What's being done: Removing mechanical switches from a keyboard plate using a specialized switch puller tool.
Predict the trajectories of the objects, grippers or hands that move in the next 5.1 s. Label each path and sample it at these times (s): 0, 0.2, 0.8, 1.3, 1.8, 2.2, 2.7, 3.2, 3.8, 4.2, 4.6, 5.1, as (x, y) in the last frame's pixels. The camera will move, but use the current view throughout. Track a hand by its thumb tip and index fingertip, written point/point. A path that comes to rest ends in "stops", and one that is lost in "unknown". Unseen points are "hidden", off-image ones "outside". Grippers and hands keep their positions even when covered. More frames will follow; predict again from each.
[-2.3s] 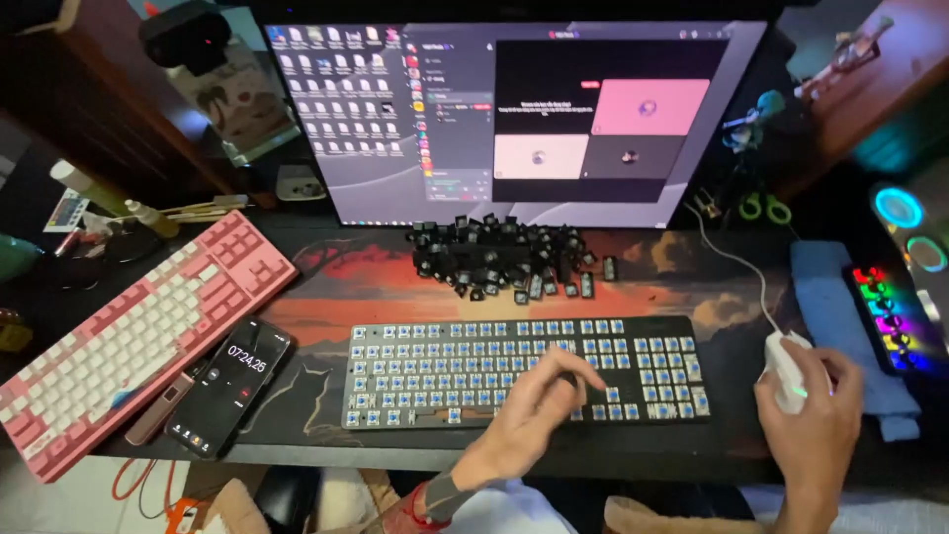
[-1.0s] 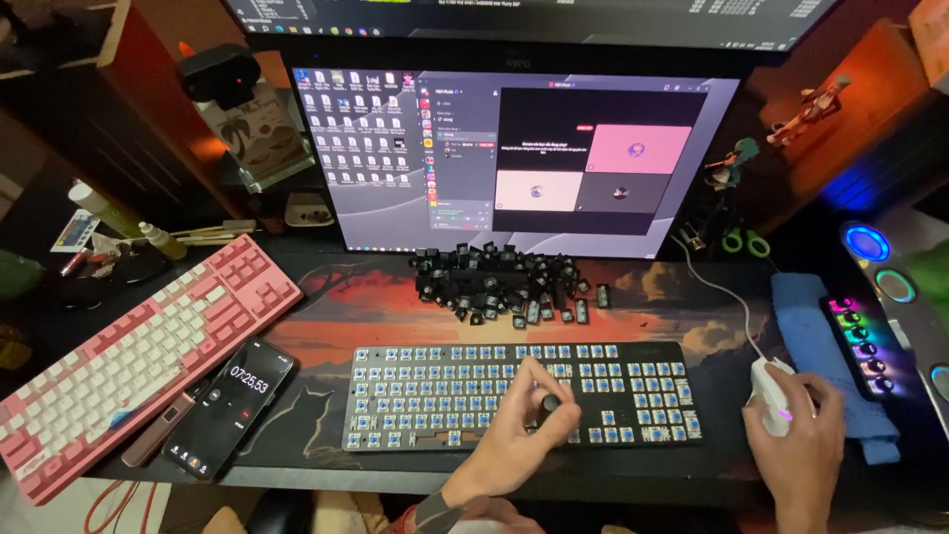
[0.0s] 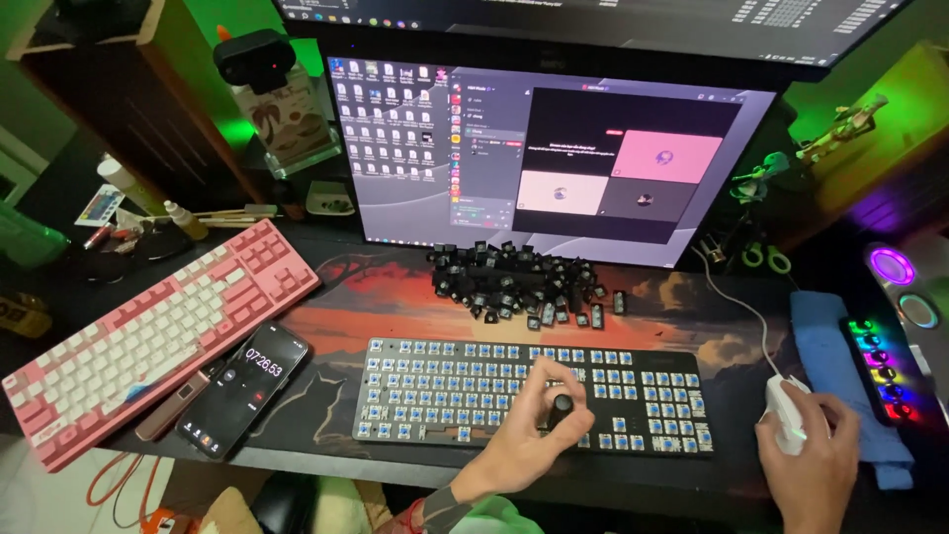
black handheld tool: (559, 409) (566, 416) (558, 413) (560, 416) (561, 413) (561, 414) (570, 410) (578, 413) (583, 421) (563, 406) (525, 344) (579, 313)
left hand: (586, 411)/(580, 395) (570, 397)/(598, 414) (586, 410)/(572, 400) (590, 414)/(575, 403) (591, 415)/(588, 398) (594, 414)/(576, 402) (586, 406)/(595, 400) (574, 394)/(617, 403) (582, 396)/(605, 424) (559, 389)/(590, 415) (523, 331)/(531, 350) (584, 291)/(586, 314)

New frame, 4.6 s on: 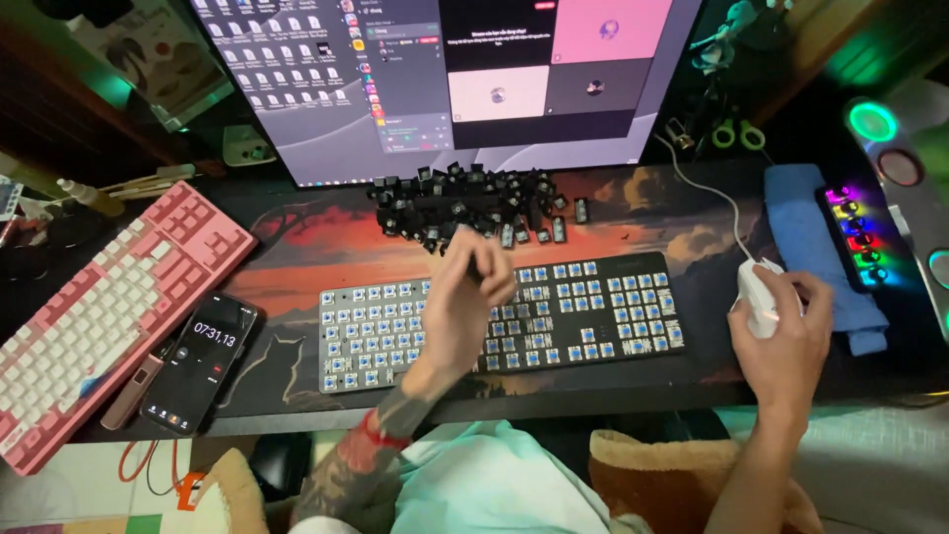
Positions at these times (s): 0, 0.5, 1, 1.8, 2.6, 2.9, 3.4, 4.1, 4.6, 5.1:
black handheld tool: (474, 270) (534, 226) (546, 232) (562, 219) (563, 225) (554, 213) (555, 210) (560, 225) (558, 227) (557, 235)
left hand: (470, 256)/(482, 275) (535, 200)/(542, 225) (547, 195)/(576, 226) (589, 210)/(579, 209) (564, 187)/(608, 205) (581, 204)/(567, 203) (581, 202)/(568, 203) (563, 189)/(604, 206) (562, 185)/(605, 212) (574, 195)/(588, 202)

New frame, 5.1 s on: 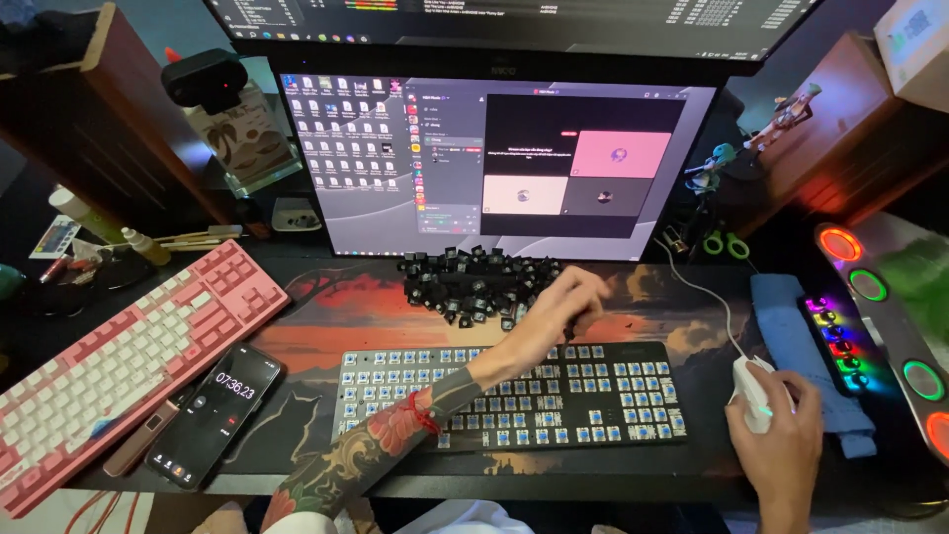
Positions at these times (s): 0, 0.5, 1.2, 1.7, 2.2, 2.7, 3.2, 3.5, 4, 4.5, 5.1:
black handheld tool: (574, 320) (576, 301) (579, 324) (580, 325) (578, 320) (575, 323) (577, 322) (575, 321) (575, 305) stops
left hand: (591, 287)/(601, 294) (600, 296)/(598, 298) (595, 294)/(611, 307) (597, 294)/(615, 313) (588, 285)/(618, 308) (595, 293)/(613, 301) (601, 300)/(605, 313) (589, 288)/(613, 312) (599, 295)/(604, 296) (601, 298)/(598, 301) (601, 299)/(598, 304)

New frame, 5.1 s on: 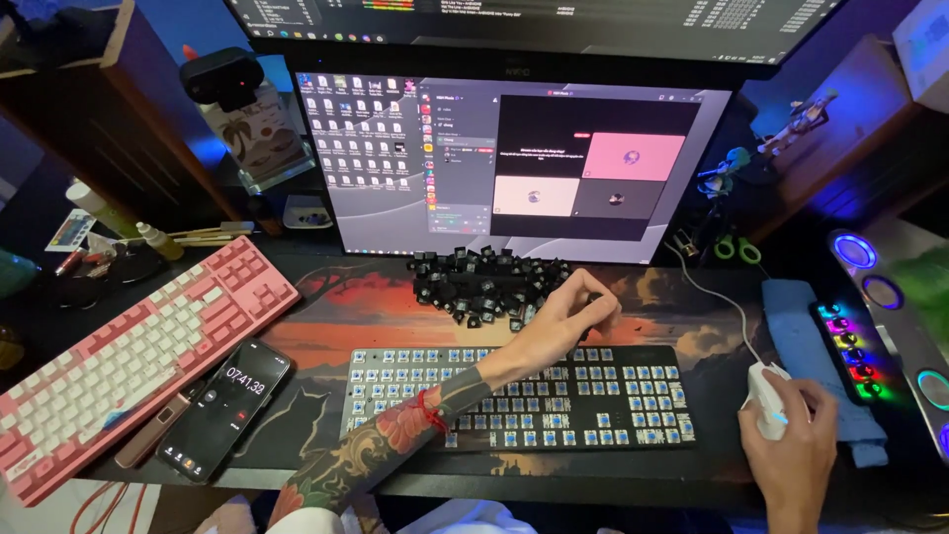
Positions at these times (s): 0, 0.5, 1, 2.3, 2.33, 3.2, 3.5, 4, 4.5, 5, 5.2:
black handheld tool: (589, 304) (585, 302) (588, 318) (586, 304) (586, 304) (583, 317) (581, 322) (584, 301) (583, 299) (585, 298) (583, 312)
left hand: (611, 301)/(608, 306) (609, 298)/(607, 301) (601, 288)/(617, 318) (611, 299)/(602, 306) (611, 299)/(602, 306) (608, 296)/(607, 311) (603, 288)/(611, 317) (609, 296)/(601, 299) (609, 295)/(601, 298) (608, 293)/(601, 300) (590, 278)/(617, 301)

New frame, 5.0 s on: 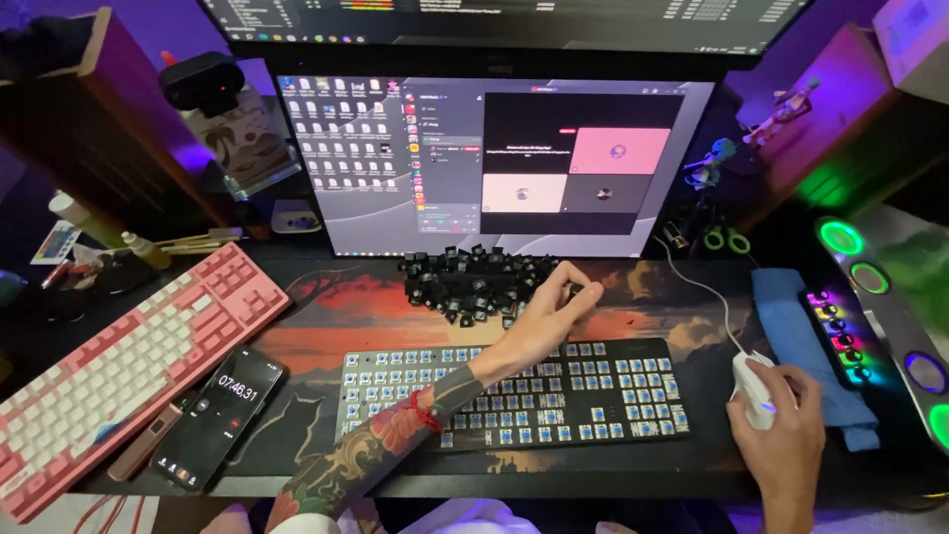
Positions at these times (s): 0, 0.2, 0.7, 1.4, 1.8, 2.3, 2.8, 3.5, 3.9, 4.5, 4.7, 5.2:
black handheld tool: (574, 295) (572, 309) (572, 296) (572, 312) (574, 314) (571, 300) (575, 296) (573, 302) (575, 318) (573, 303) stops
left hand: (596, 290)/(590, 296) (578, 275)/(606, 298) (593, 288)/(590, 298) (582, 279)/(611, 310) (587, 282)/(610, 310) (597, 292)/(585, 301) (597, 295)/(585, 295) (596, 293)/(596, 296) (589, 284)/(610, 310) (597, 296)/(592, 305) (596, 290)/(593, 299) (598, 295)/(591, 297)

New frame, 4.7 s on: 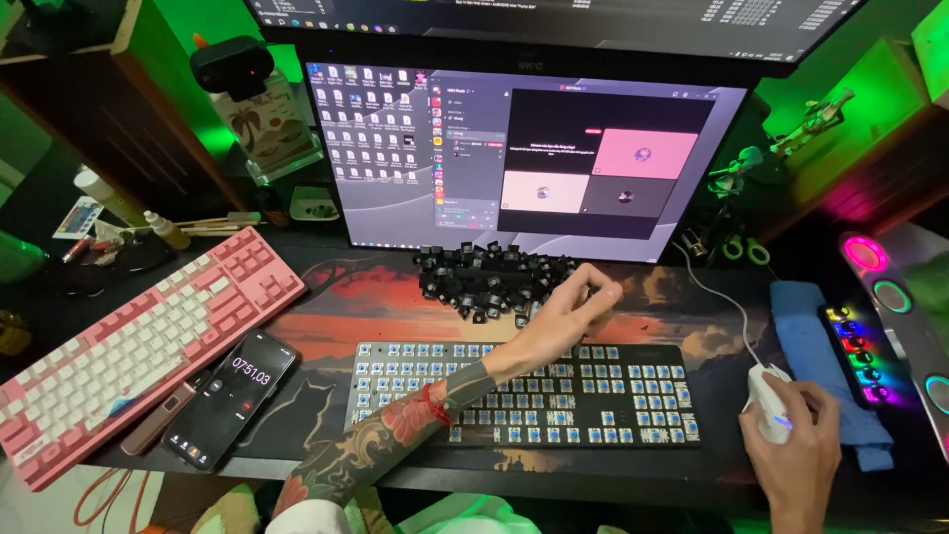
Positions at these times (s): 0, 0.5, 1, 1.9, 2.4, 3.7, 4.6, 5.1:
black handheld tool: (589, 300) (593, 298) (592, 320) (591, 320) (589, 320) (589, 292) stops

